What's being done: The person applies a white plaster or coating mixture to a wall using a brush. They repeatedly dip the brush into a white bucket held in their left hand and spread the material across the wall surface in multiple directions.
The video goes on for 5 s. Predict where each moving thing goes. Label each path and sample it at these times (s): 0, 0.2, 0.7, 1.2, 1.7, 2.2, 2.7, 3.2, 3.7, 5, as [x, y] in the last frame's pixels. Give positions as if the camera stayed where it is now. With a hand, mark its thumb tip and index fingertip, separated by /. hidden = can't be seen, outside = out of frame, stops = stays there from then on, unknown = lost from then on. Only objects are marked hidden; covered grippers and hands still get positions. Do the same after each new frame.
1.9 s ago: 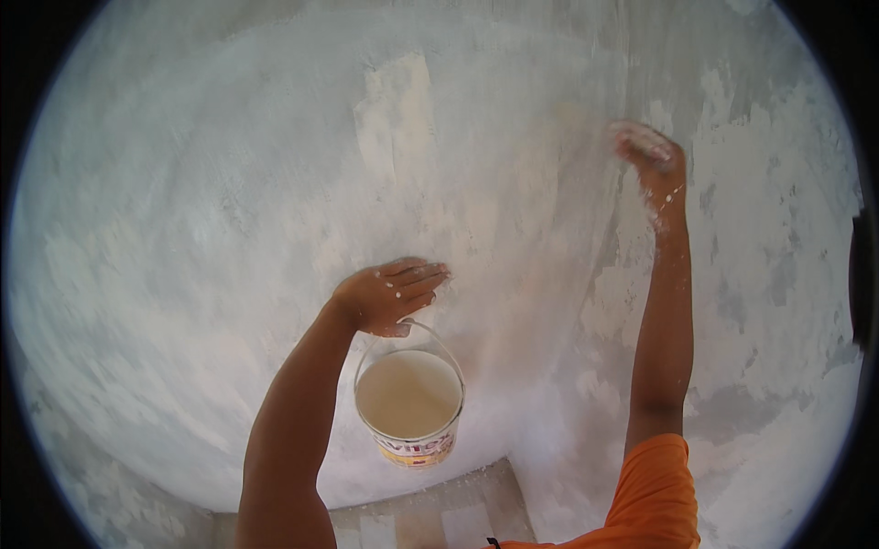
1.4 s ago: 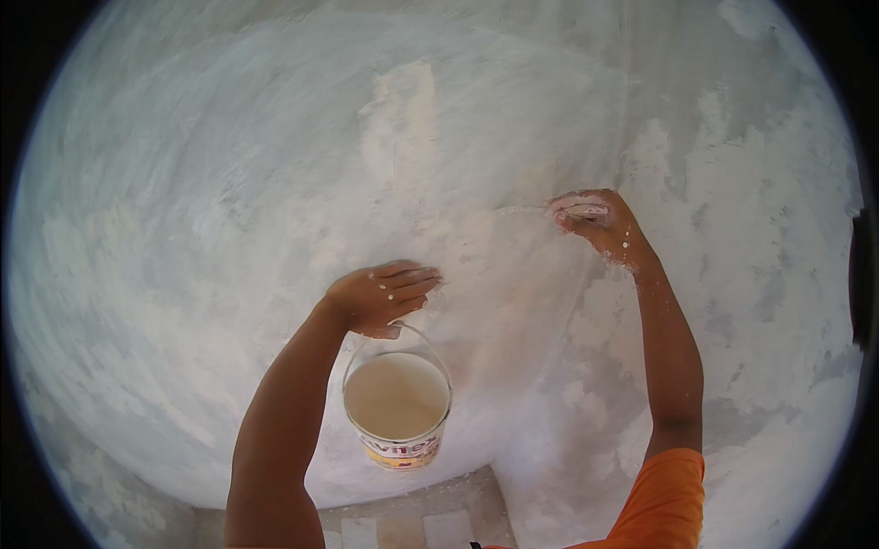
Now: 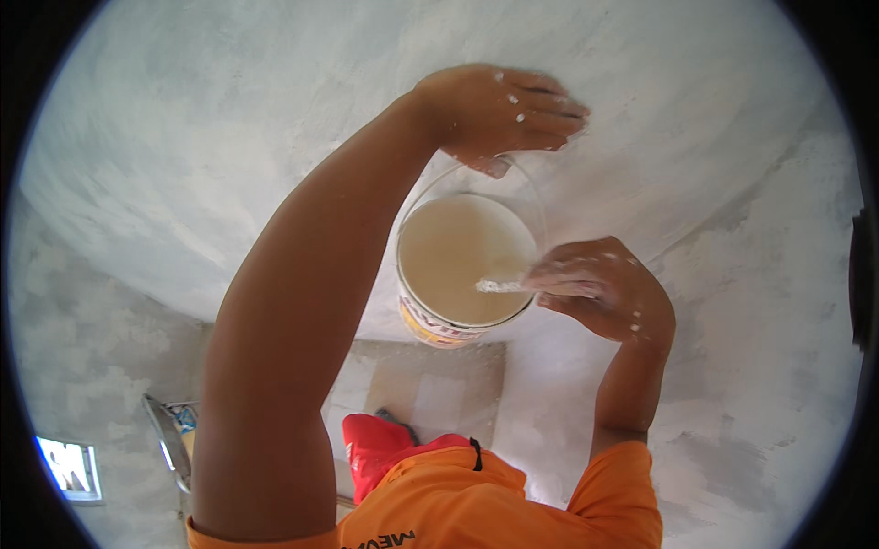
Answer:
white paint bucket: [464, 268] [458, 267] [462, 269] [453, 276] [449, 285] [443, 302] [416, 309] [410, 313] [402, 319] [370, 335]
paint brush: [522, 287] [469, 278] [455, 302] [526, 289] [599, 310] [851, 321] [793, 120] [706, 78] [735, 129] [452, 273]
left hand: [504, 157]/[550, 140] [505, 159]/[550, 139] [505, 173]/[557, 142] [487, 170]/[528, 146] [470, 178]/[505, 145] [472, 197]/[525, 177] [437, 187]/[463, 164] [451, 204]/[467, 184] [412, 215]/[433, 196] [386, 234]/[415, 214]
right hand: [551, 303]/[535, 277] [497, 287]/[475, 272] [474, 299]/[461, 297] [577, 315]/[574, 298] [623, 338]/[621, 330] unknown

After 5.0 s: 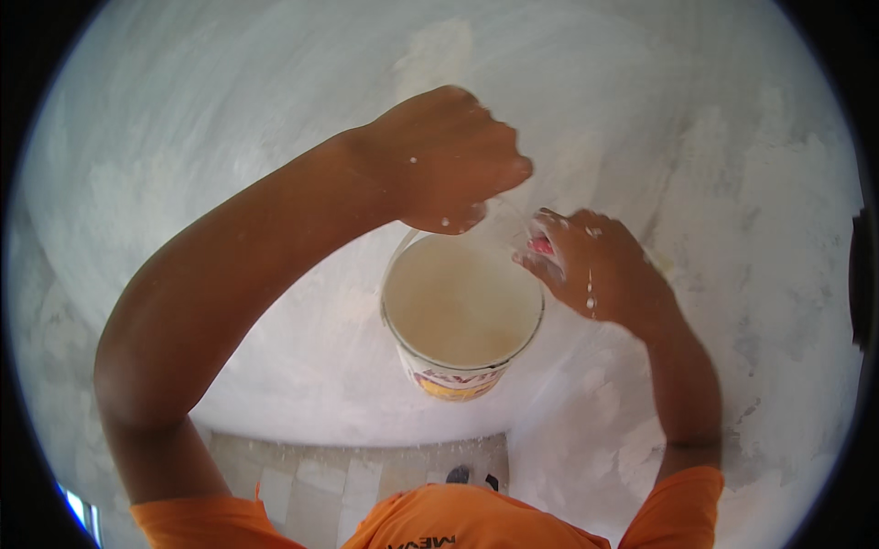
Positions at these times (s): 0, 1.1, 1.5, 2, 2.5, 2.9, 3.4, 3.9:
white paint bucket: [460, 310] [598, 297] [614, 300] [620, 295] [609, 290] [595, 284] [602, 275] [632, 189]
paint brush: [525, 233] [629, 245] [666, 243] [670, 238] [617, 271] [584, 291] [574, 311] [661, 208]
left hand: [462, 194]/[483, 172] [553, 247]/[557, 244] [578, 251]/[580, 254] [603, 258]/[602, 260] [579, 284]/[592, 258] [562, 289]/[572, 270] [557, 285]/[579, 261] [589, 189]/[607, 170]
right hand: [531, 256]/[546, 218] [608, 243]/[617, 258] [690, 223]/[683, 229] [711, 249]/[709, 243] [624, 283]/[608, 275] [596, 309]/[584, 293] [586, 326]/[575, 312] [701, 217]/[693, 219]

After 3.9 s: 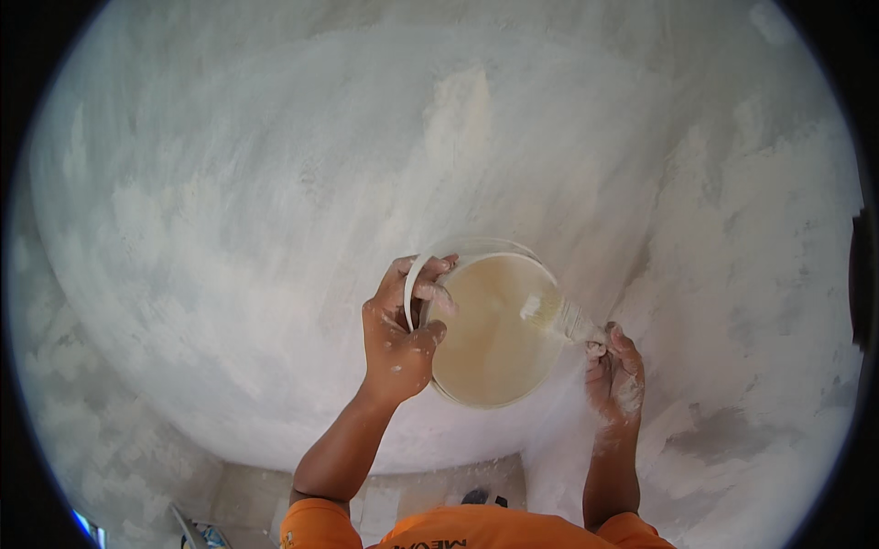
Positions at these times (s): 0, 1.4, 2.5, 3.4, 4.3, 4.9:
white paint bucket: [493, 327] [543, 222] [553, 167] [524, 178] [497, 182] [460, 251]
paint brush: [566, 320] [701, 148] [566, 154] [614, 52] [589, 76] [482, 241]
left hand: [431, 332]/[450, 310] [482, 219]/[481, 193] [494, 171]/[483, 144] [476, 185]/[462, 156] [462, 222]/[438, 208] [427, 300]/[412, 274]
right hand: [623, 326]/[612, 327] [697, 139]/[701, 140] [588, 150]/[580, 140] [613, 71]/[610, 62] [602, 88]/[600, 87] [514, 218]/[507, 223]

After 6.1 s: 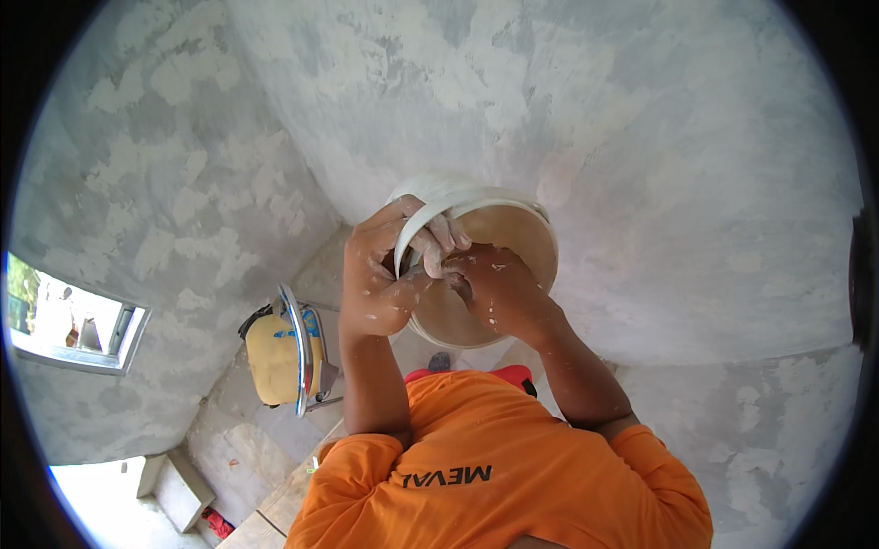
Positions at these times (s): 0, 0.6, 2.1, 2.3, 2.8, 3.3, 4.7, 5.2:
white paint bucket: [479, 265] [414, 210] [359, 184] [353, 192] [318, 187] [301, 196] [270, 223] [260, 225]
paint brush: [455, 274] [476, 207] outside outside outside outside outside outside
left hand: [424, 277]/[431, 268] [365, 232]/[352, 222] [313, 210]/[297, 198] [310, 218]/[295, 204] [280, 217]/[268, 206] [268, 225]/[261, 204] [242, 257]/[234, 234] [235, 259]/[222, 240]
right hand: [462, 281]/[449, 274] [540, 217]/[531, 211] outside outside [498, 25]/[495, 18] outside [487, 40]/[485, 30] [560, 6]/[579, 8]

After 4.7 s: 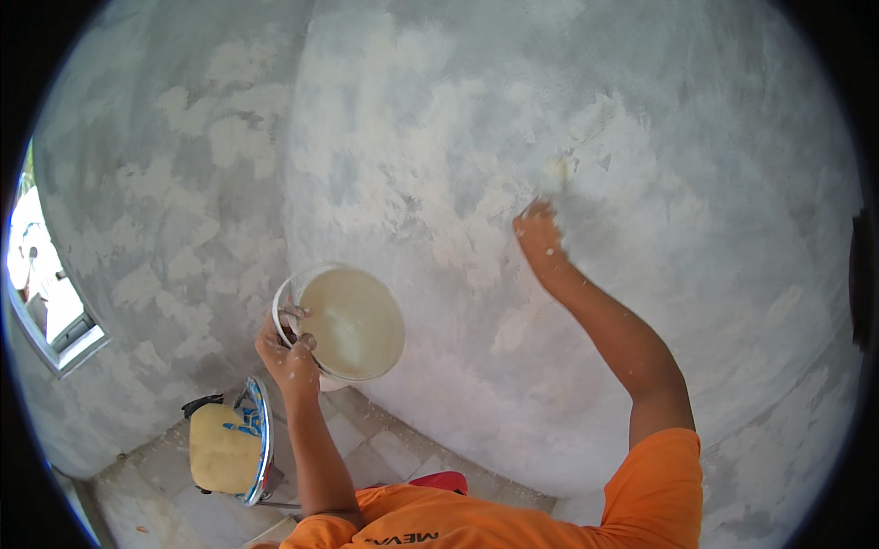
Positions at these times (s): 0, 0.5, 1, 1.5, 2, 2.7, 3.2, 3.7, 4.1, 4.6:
white paint bucket: [347, 324] [339, 322] [349, 323] [333, 322] [326, 322] [329, 325] [327, 325] [314, 326] [319, 325] [369, 345]
paint brush: [549, 189] [588, 191] [497, 285] [521, 277] [512, 273] [521, 265] [520, 267] [548, 258] [505, 268] [461, 326]
left hand: [307, 346]/[303, 320] [299, 344]/[292, 321] [302, 341]/[296, 326] [293, 341]/[283, 327] [288, 344]/[277, 327] [289, 344]/[277, 328] [285, 344]/[271, 327] [274, 346]/[264, 329] [279, 344]/[268, 328] [322, 358]/[315, 345]
right hand: [542, 222]/[541, 214] [599, 207]/[607, 208] [502, 305]/[496, 318] [516, 298]/[506, 309] [516, 283]/[508, 282] [520, 287]/[520, 287] [513, 282]/[511, 281] [530, 284]/[549, 269] [493, 299]/[505, 272] [487, 356]/[482, 330]

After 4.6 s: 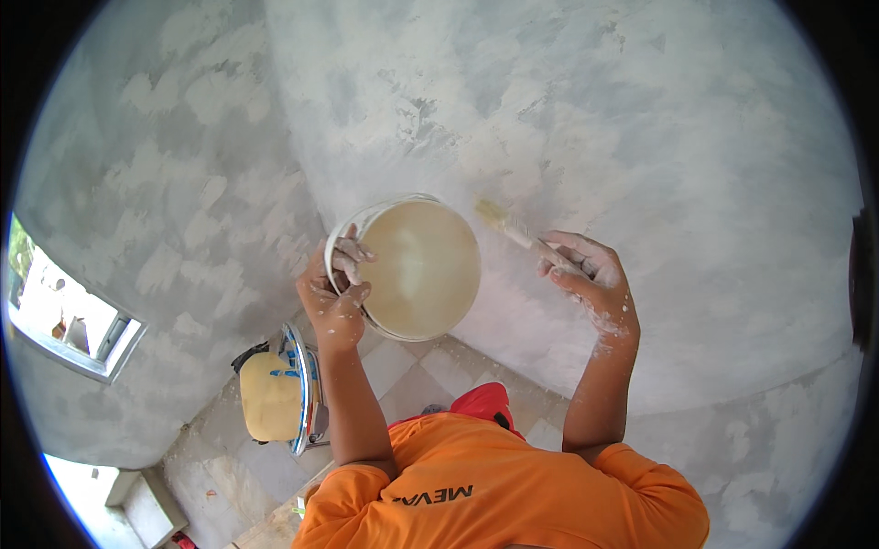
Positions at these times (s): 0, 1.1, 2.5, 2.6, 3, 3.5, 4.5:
white paint bucket: [416, 268] [485, 287] [582, 238] [575, 231] [543, 213] [584, 232] [580, 232]
paint brush: [521, 235] [474, 298] [814, 135] [816, 127] [776, 83] [738, 12] hidden
left hand: [363, 290]/[353, 277] [432, 299]/[426, 289] [502, 271]/[490, 254] [494, 265]/[481, 249] [479, 262]/[459, 240] [507, 270]/[492, 252] [510, 274]/[483, 261]
right hand: [553, 269]/[544, 238] [482, 308]/[489, 293] [813, 148]/[821, 142] [809, 140]/[817, 131] [779, 111]/[784, 98] [758, 38]/[757, 30] unknown

